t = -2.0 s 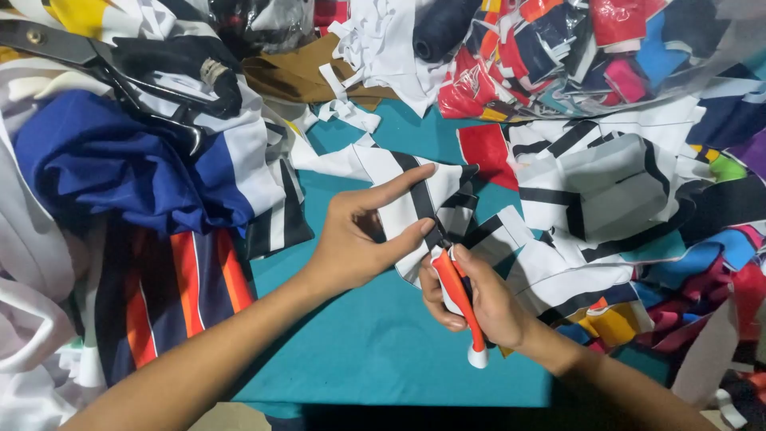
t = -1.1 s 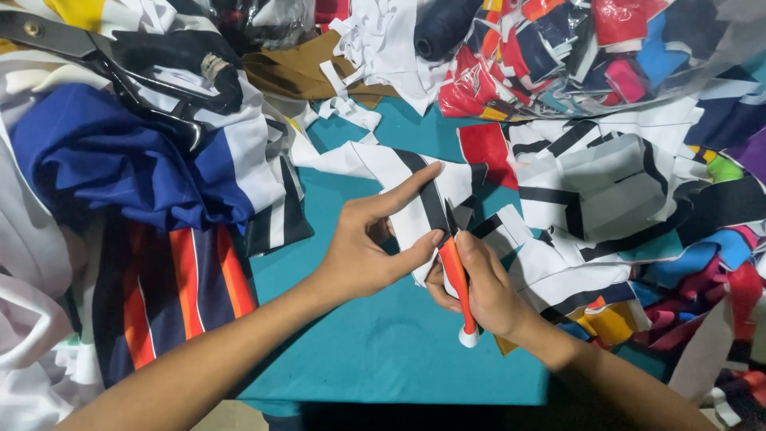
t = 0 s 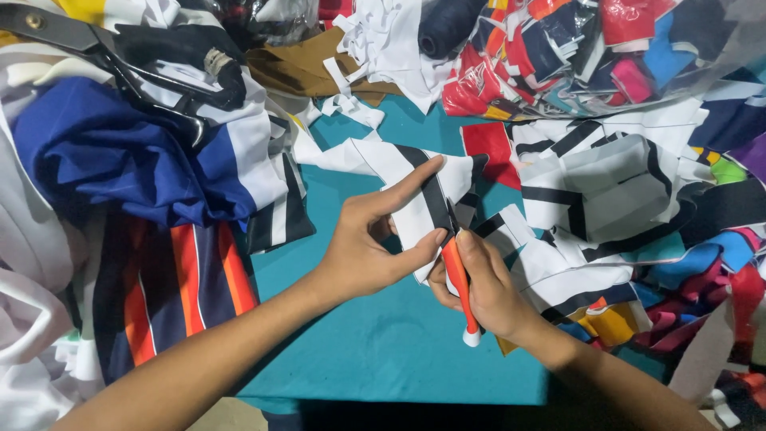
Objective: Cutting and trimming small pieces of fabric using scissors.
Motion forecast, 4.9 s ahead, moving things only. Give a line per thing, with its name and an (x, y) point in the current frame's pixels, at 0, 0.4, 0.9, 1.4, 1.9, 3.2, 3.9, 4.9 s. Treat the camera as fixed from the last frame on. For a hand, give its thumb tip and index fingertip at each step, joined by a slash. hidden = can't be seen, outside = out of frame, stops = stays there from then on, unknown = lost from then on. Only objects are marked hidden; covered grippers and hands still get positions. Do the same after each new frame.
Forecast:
white fabric piece with black stripes: (431, 198) (435, 201) (437, 202) (433, 200) (433, 199) (436, 203) (438, 206) (441, 210)
left hand: (441, 230)/(438, 160) (445, 236)/(443, 165) (442, 243)/(445, 172) (440, 237)/(438, 164) (440, 233)/(436, 161) (443, 240)/(442, 168) (443, 245)/(445, 174) (445, 249)/(448, 176)

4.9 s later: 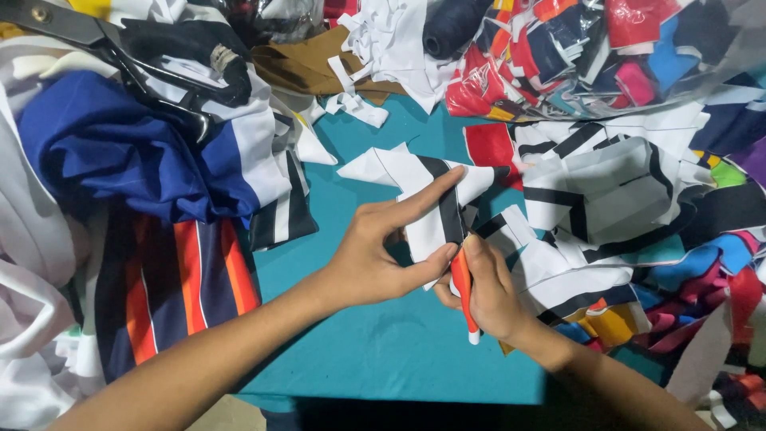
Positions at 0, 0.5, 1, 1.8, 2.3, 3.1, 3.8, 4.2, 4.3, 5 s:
left hand: (449, 247)/(453, 174) (446, 233)/(444, 154) (450, 243)/(446, 158) (446, 240)/(444, 161) (443, 238)/(440, 158) (450, 245)/(446, 157) (451, 247)/(447, 160) (452, 249)/(451, 163) stops
right hand: (474, 247)/(431, 250) (470, 246)/(428, 258) (461, 241)/(457, 302) (471, 253)/(432, 253) (466, 246)/(437, 266) (462, 242)/(445, 282) (465, 242)/(447, 283) (466, 240)/(450, 279) (466, 240)/(450, 278) (468, 238)/(456, 278)

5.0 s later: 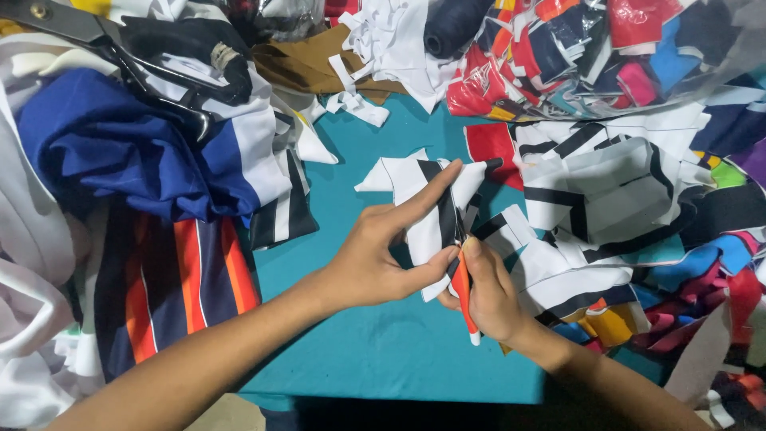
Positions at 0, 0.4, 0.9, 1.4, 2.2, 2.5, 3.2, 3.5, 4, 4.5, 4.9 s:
orange-handled thread snips: (462, 278) (461, 277) (462, 277) (467, 267) (481, 256) (486, 253) (498, 232) (495, 232) (522, 228) (497, 227) (490, 229)
white fabric piece with black stripes: (443, 212) (443, 213) (444, 215) (445, 211) (439, 210) (435, 211) (444, 197) (452, 202) (400, 200) (442, 239) (433, 208)
left hand: (454, 252)/(454, 165) (454, 251)/(453, 163) (454, 253)/(456, 166) (450, 239)/(451, 164) (434, 203)/(435, 165) (430, 205)/(423, 155) (399, 175)/(407, 146) (439, 207)/(437, 146) (345, 138)/(328, 90) (439, 239)/(451, 193) (403, 185)/(391, 130)
right hand: (468, 239)/(457, 279) (466, 238)/(455, 278) (468, 237)/(452, 281) (477, 232)/(457, 267) (447, 235)/(458, 253) (460, 238)/(471, 250) (468, 223)/(473, 224) (463, 217)/(473, 225) (494, 215)/(473, 209) (455, 225)/(460, 216) (447, 223)/(476, 221)

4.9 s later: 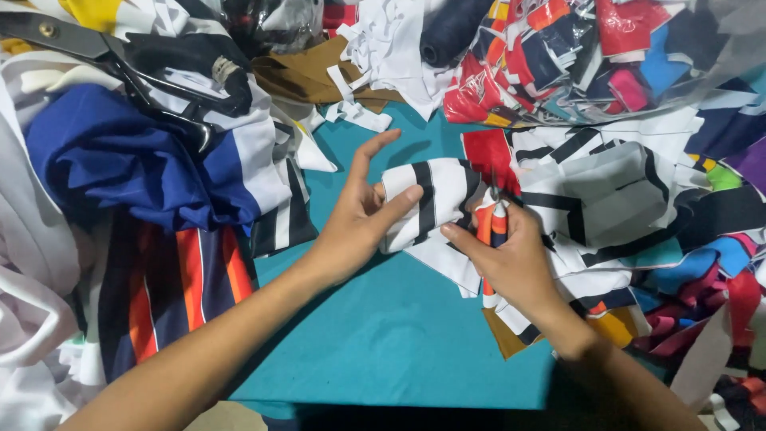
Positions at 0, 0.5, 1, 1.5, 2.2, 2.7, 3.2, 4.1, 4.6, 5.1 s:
orange-handled thread snips: (490, 233) (502, 221) (496, 221) (493, 253) (459, 284) (462, 281) (456, 287) (462, 282) stops
white fabric piece with black stripes: (433, 213) (444, 220) (442, 228) (432, 215) (437, 206) (440, 209) (435, 206) (446, 220) stops
left hand: (403, 191)/(391, 138) (411, 217)/(411, 155) (420, 208)/(438, 194) (423, 204)/(426, 155) (438, 220)/(432, 151) (435, 209)/(433, 179) (419, 210)/(418, 162) (436, 233)/(434, 187) (438, 234)/(436, 188) (441, 235)/(439, 188)
right hand: (447, 228)/(476, 226) (470, 210)/(488, 217) (462, 210)/(476, 218) (503, 212)/(469, 237) (465, 244)/(434, 272) (471, 235)/(436, 269) (463, 246)/(431, 280) (474, 244)/(446, 274) (476, 243)/(441, 278) (475, 245)/(439, 278)

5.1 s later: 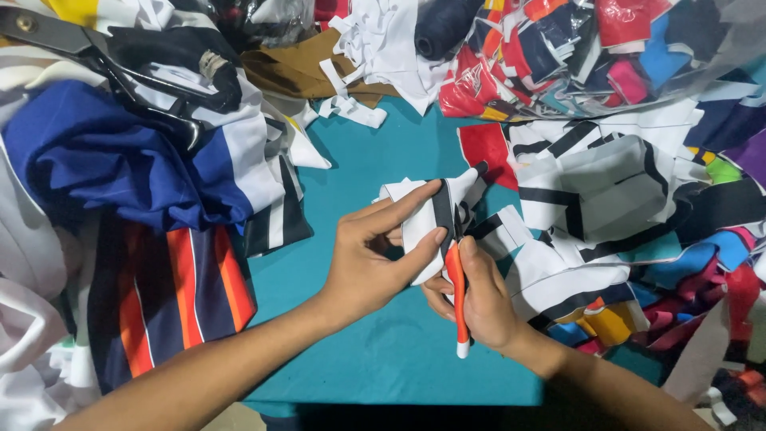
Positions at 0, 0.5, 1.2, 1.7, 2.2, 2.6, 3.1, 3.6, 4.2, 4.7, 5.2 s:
white fabric piece with black stripes: (438, 218) (440, 217) (440, 217) (440, 217) (441, 219) (445, 225) (447, 227) stops
left hand: (435, 233)/(432, 185) (437, 231)/(432, 183) (434, 231)/(431, 182) (432, 230)/(430, 181) (433, 234)/(431, 187) (438, 242)/(438, 196) (441, 244)/(442, 200) (443, 248)/(444, 204) stops
right hand: (470, 243)/(434, 276) (470, 243)/(434, 278) (471, 244)/(437, 275) (471, 243)/(440, 277) (470, 244)/(435, 275) (474, 246)/(432, 273) (475, 246)/(436, 277) (477, 246)/(431, 273) (478, 246)/(421, 260) (479, 247)/(434, 275) (480, 247)/(439, 281)

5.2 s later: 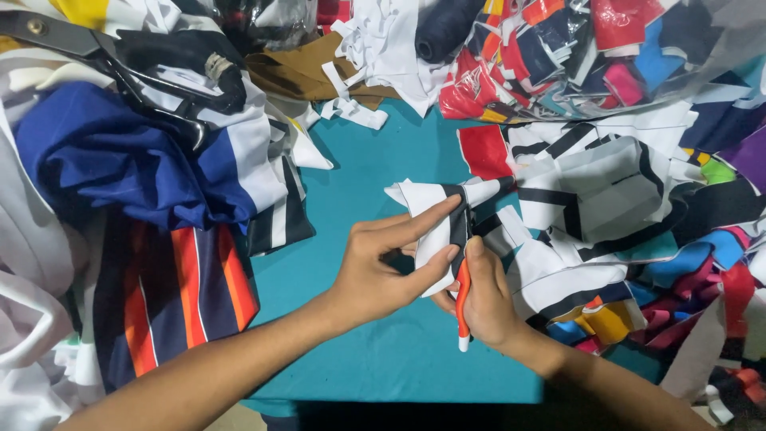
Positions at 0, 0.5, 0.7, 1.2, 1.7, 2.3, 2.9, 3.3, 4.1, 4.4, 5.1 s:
left hand: (446, 251)/(449, 203) (448, 254)/(452, 207) (449, 253)/(452, 203) (451, 256)/(456, 208) (450, 258)/(455, 209) (451, 259)/(456, 210) (451, 260)/(459, 215) (454, 255)/(459, 208) (433, 213)/(440, 189) (436, 220)/(439, 181) (437, 221)/(437, 177)
right hand: (479, 245)/(440, 279) (485, 245)/(436, 272) (485, 246)/(434, 267) (487, 249)/(437, 266) (484, 245)/(434, 262) (486, 245)/(440, 265) (487, 239)/(445, 269) (485, 239)/(446, 271) (467, 239)/(440, 281) (469, 240)/(446, 285) (471, 249)/(440, 294)

